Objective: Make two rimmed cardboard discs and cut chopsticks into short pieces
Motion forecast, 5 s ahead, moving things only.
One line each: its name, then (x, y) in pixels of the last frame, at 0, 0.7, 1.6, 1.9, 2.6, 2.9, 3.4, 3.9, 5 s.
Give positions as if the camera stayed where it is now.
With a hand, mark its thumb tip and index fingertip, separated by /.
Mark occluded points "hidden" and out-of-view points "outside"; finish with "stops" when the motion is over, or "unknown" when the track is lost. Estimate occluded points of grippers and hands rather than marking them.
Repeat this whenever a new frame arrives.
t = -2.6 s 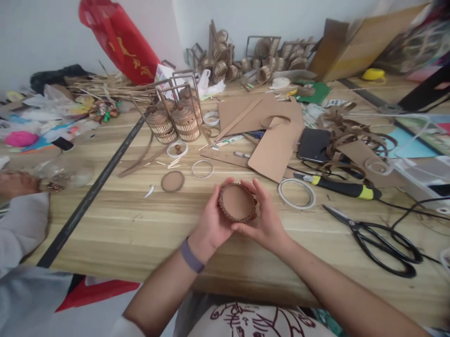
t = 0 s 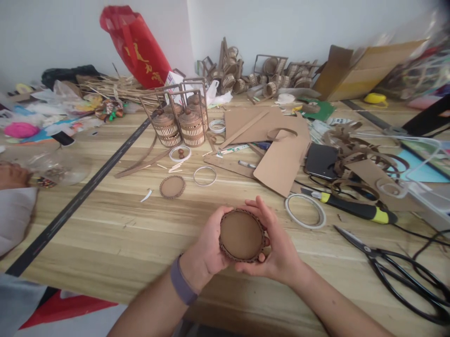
larger rimmed cardboard disc: (242, 234) (236, 229) (239, 226) (243, 226) (250, 231) (238, 219) (226, 230) (222, 222) (231, 221)
white tape roll: (305, 211) (305, 211) (305, 211) (305, 211) (305, 211) (304, 210) (337, 183) stops
left hand: (235, 209)/(247, 213) (230, 202)/(246, 204) (231, 202)/(248, 205) (229, 198)/(245, 206) (261, 225)/(255, 212) (245, 213)/(238, 204) (229, 223)/(226, 210) (232, 229)/(227, 203) (235, 229)/(236, 206)
right hand: (232, 271)/(258, 195) (238, 275)/(259, 194) (234, 263)/(263, 192) (231, 257)/(259, 191) (239, 265)/(260, 197) (297, 216)/(295, 213) (338, 199)/(331, 200) (295, 244)/(285, 230) (248, 278)/(245, 228)

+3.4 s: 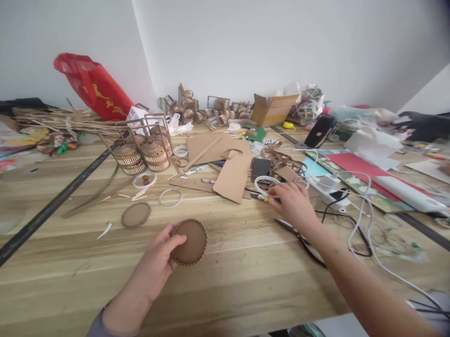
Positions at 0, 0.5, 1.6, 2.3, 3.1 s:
larger rimmed cardboard disc: (188, 242) (185, 239) (195, 236) (213, 237) (236, 231)
left hand: (189, 234)/(188, 224) (197, 242)/(192, 219) (202, 242)/(201, 220) (225, 248)/(222, 221) (151, 215)/(136, 198)
right hand: (269, 197)/(267, 199) (248, 240)/(240, 231) (214, 284)/(208, 237) (307, 211)/(304, 218) (230, 244)/(225, 214)

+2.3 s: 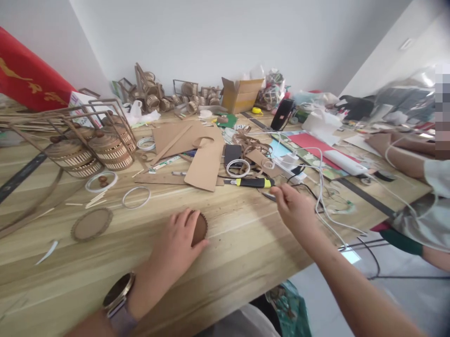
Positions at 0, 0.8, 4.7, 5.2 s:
larger rimmed cardboard disc: (194, 228) (216, 218) (216, 211) (216, 214)
smaller rimmed cardboard disc: (91, 224) (99, 219) (189, 220) (187, 223)
left hand: (202, 238)/(197, 212) (115, 221)/(92, 204) unknown
right hand: (272, 188)/(271, 195) (207, 233)/(199, 205) unknown

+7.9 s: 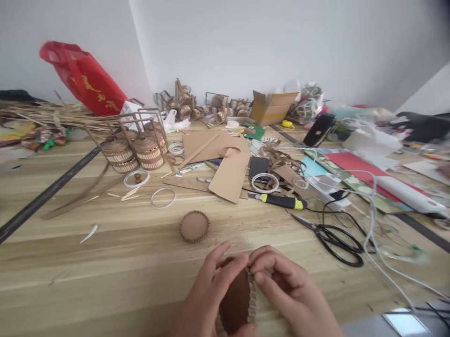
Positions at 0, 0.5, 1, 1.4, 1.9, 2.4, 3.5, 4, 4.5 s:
larger rimmed cardboard disc: (238, 301) (240, 299) (241, 296) (246, 304) (250, 314) (253, 315) (248, 302) (238, 311) (243, 242)
black scissors: (320, 230) (322, 231) (350, 239) (289, 292) (290, 293) (295, 297) (317, 236) (305, 226) (305, 226)
right hand: (252, 269)/(252, 279) (341, 242)/(331, 234) (348, 246)/(330, 223) (290, 317)/(267, 268) (291, 307)/(269, 267) (298, 315)/(272, 272) (327, 243)/(311, 230) (257, 291)/(248, 298) (263, 254)/(255, 256)

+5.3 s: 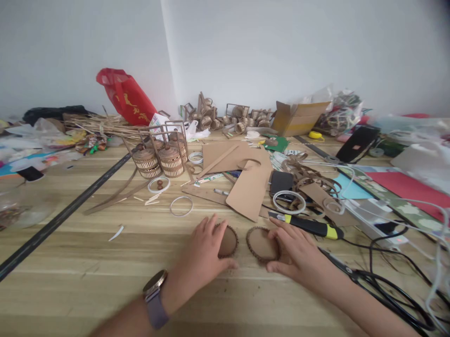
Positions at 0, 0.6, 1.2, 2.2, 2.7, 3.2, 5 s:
smaller rimmed cardboard disc: (224, 241) (223, 239) (223, 239) (223, 239) (223, 239) (223, 239) (194, 228)
cardboard sheet with round cutout: (250, 186) (252, 187) (265, 161) (261, 163) stops
long narrow cardboard strip: hidden hidden hidden (261, 181) (270, 191) (196, 204) (118, 231)
left hand: (235, 262)/(227, 223) (231, 199)/(228, 194) (232, 196)/(234, 198) (224, 216)/(228, 207) (221, 190)/(222, 186) (202, 197)/(205, 204) (198, 239)/(199, 215)
right hand: (267, 261)/(271, 244) (262, 205)/(268, 211) (273, 159)/(275, 162) (260, 186)/(263, 196) (273, 198)/(281, 213) (229, 266)/(234, 269) (259, 213)/(257, 215)

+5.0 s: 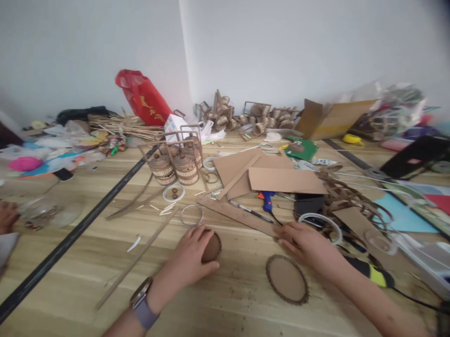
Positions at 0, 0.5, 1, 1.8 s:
short chopstick piece: hidden (169, 208) (171, 208) (198, 218)
left hand: (213, 261)/(214, 232) (165, 213)/(168, 217) (173, 211)/(170, 206) (194, 220)/(196, 225)
right hand: (282, 239)/(279, 240) (284, 253)/(281, 251) (283, 249)/(281, 247) (278, 232)/(272, 235)

